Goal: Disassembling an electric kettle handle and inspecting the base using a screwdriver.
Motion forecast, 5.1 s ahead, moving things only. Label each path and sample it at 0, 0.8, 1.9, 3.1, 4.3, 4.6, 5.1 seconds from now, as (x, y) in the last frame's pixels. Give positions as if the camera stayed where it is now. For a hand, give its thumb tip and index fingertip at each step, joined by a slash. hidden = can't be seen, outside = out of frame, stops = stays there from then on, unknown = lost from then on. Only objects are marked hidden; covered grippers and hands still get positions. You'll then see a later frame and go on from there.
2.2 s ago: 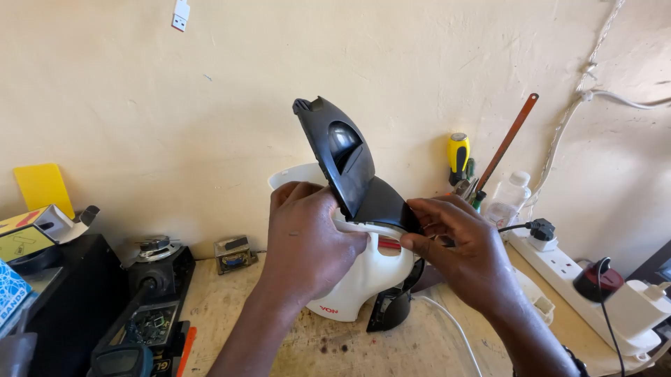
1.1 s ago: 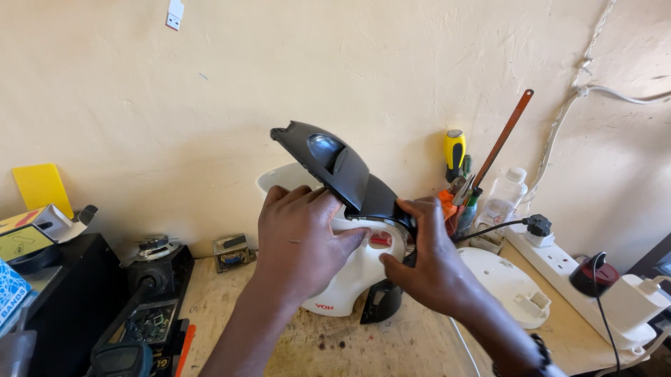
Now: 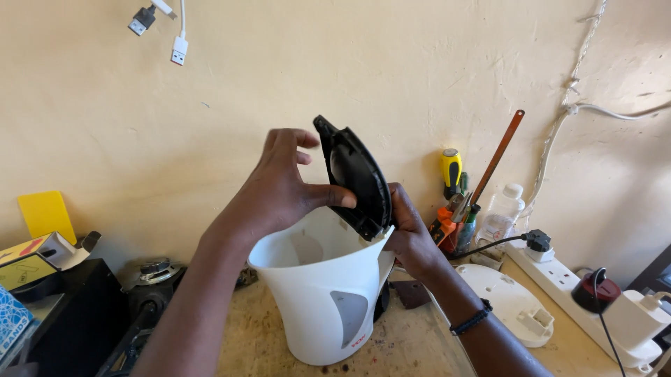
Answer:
white electric kettle body: (323, 288) (308, 277) (320, 267) (326, 295) (337, 277) (337, 273) (339, 269)
black kettle lid assembly: (354, 178) (333, 191) (343, 167) (319, 163) (330, 163) (331, 166) (332, 169)
left hand: (354, 199)/(315, 147) (332, 210)/(329, 200) (321, 202)/(331, 194) (314, 219)/(313, 192) (321, 215)/(323, 197) (321, 215)/(323, 195) (300, 209)/(322, 200)
right hand: (380, 243)/(372, 204) (348, 223)/(343, 203) (350, 204)/(355, 213) (346, 181)/(344, 188) (348, 192)/(340, 189) (349, 189)/(345, 192) (350, 187)/(340, 183)

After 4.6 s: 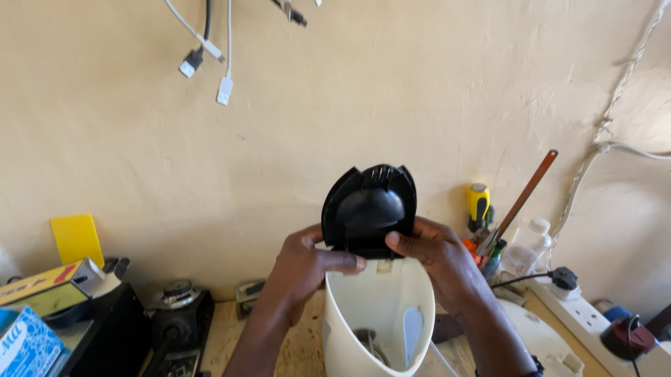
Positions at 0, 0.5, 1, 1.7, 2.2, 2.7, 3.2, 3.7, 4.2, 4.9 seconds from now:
white electric kettle body: (375, 325) (376, 320) (377, 325) (378, 340) (379, 344) (380, 343) (384, 332) (390, 341) (388, 346) (391, 350)
black kettle lid assembly: (369, 212) (370, 214) (373, 231) (375, 232) (373, 227) (377, 230) (386, 239) (392, 247) (387, 254) (392, 270)
left hand: (362, 266)/(361, 241) (338, 255)/(358, 243) (340, 255)/(358, 247) (343, 267)/(361, 250) (336, 263)/(359, 252) (339, 261)/(357, 254) (339, 261)/(365, 236) (357, 286)/(361, 223) (371, 286)/(364, 227) (367, 293)/(372, 231)
right hand: (387, 236)/(380, 236) (389, 236)/(376, 228) (388, 263)/(377, 239) (387, 263)/(380, 237) (387, 261)/(374, 235) (389, 262)/(377, 231) (402, 265)/(400, 240) (429, 251)/(414, 238) (418, 296)/(409, 248) (417, 285)/(413, 248)

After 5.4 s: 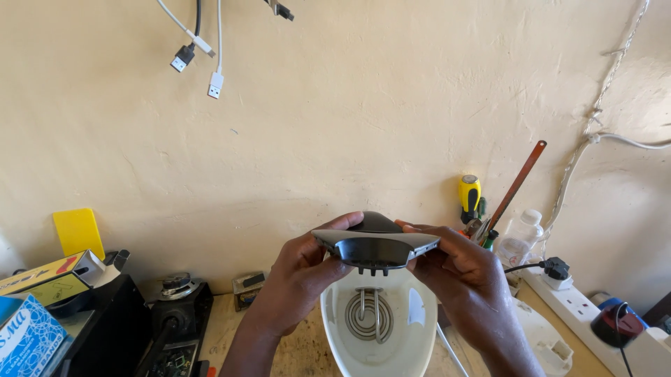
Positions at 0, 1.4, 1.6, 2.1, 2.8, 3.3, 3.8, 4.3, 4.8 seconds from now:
white electric kettle body: (377, 325) (375, 312) (373, 310) (376, 307) (375, 309) (378, 313) (379, 309) stops
black kettle lid assembly: (375, 243) (377, 229) (379, 228) (380, 224) (385, 230) (385, 232) (387, 224) (382, 220) (379, 215)
left hand: (352, 257)/(362, 216) (343, 242)/(357, 210) (342, 233)/(362, 206) (337, 227)/(357, 212) (336, 229)/(356, 211) (339, 235)/(361, 210) (339, 234)/(359, 210) (343, 230)/(355, 212) (341, 232)/(350, 224)
right hand: (408, 261)/(397, 230) (418, 226)/(398, 216) (413, 227)/(395, 213) (405, 220)/(392, 209) (408, 224)/(389, 218) (405, 225)/(389, 218) (403, 216)/(388, 219) (405, 212)/(395, 219) (413, 209)/(393, 213)

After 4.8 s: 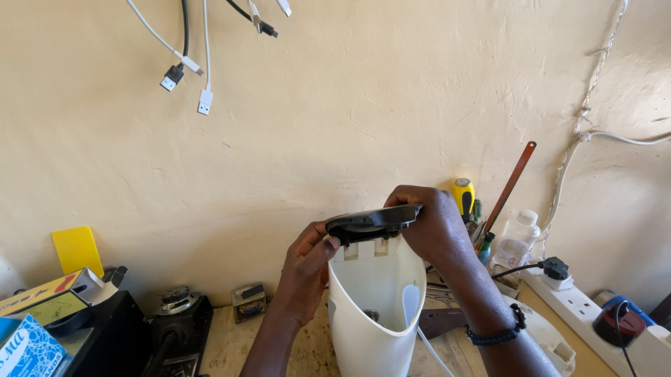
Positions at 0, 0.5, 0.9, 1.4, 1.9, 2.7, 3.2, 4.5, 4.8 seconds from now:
black kettle lid assembly: (372, 223) (371, 221) (369, 223) (380, 243) (381, 251) (364, 204) (362, 199) (363, 201) (365, 205)
left hand: (335, 241)/(344, 233) (347, 251)/(358, 225) (354, 248)/(357, 223) (356, 261)/(365, 225) (358, 252)/(366, 220) (374, 234)/(365, 216) (352, 229)/(360, 235) (355, 228)/(364, 230) (340, 235)/(357, 236)
right hand: (406, 216)/(386, 221) (403, 221)/(387, 217) (400, 228)/(385, 208) (403, 234)/(380, 218) (413, 230)/(386, 219) (405, 216)/(395, 208) (397, 218)/(407, 222) (393, 244)/(376, 225) (393, 243)/(378, 231)

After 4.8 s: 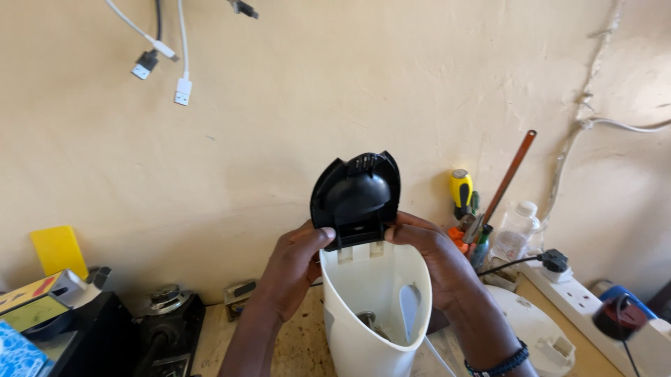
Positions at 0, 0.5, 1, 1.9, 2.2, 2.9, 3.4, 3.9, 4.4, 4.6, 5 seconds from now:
white electric kettle body: (374, 316) (375, 318) (374, 314) (365, 308) (365, 307) (347, 303) (361, 310) (339, 313) (348, 324) (350, 326) (352, 303)
black kettle lid assembly: (355, 199) (353, 195) (357, 195) (363, 203) (363, 208) (348, 240) (370, 245) (328, 196) (341, 200) (340, 199) (328, 198)
left hand: (330, 231)/(348, 232) (327, 234)/(333, 240) (331, 231)/(338, 245) (334, 242)/(332, 246) (342, 239)/(339, 250) (314, 262)/(346, 228) (331, 262)/(362, 227) (310, 238)/(312, 240) (320, 243)/(323, 244) (317, 239)/(318, 243) (311, 235)/(276, 249)
right hand: (385, 239)/(369, 226) (385, 240)/(368, 228) (404, 225)/(370, 218) (402, 247)/(398, 253) (401, 250)/(395, 255) (410, 263)/(403, 262) (393, 248)/(398, 236) (409, 213)/(393, 224) (425, 239)/(421, 240) (410, 230)/(411, 230) (147, 353)/(150, 364)

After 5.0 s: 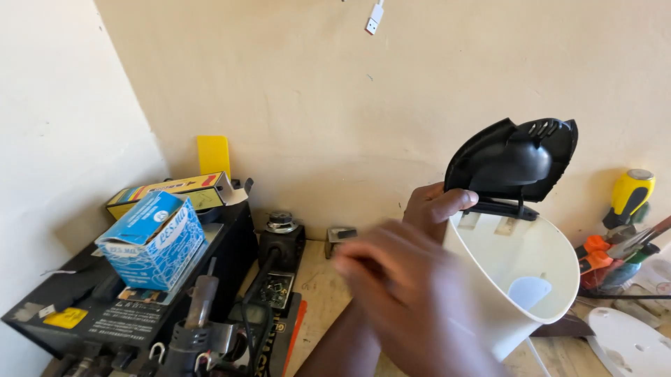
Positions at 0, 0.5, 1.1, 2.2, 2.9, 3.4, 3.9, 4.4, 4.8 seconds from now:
white electric kettle body: (508, 278) (495, 286) (496, 293) (497, 294) (488, 309) (471, 296) (466, 296) (467, 297) (471, 294)
black kettle lid assembly: (511, 165) (513, 175) (518, 179) (518, 177) (480, 181) (496, 166) stops
red-handled screwdriver: (530, 285) (530, 285) (530, 285) (530, 285) (530, 285) (530, 285) (530, 285) (530, 285) (510, 270)
left hand: (474, 199)/(432, 203) (473, 207)/(470, 215) (474, 207)/(470, 215) (475, 209)/(470, 217) (479, 210)/(448, 219) (462, 200)/(441, 213) (459, 203)/(456, 207) stops
right hand: (341, 255)/(337, 266) (287, 221)/(288, 229) (275, 215)/(278, 228) (279, 203)/(280, 203) (524, 163)/(533, 149) (595, 256)/(584, 245) (518, 335)/(510, 334) (545, 279)/(531, 276) (509, 279)/(508, 270)

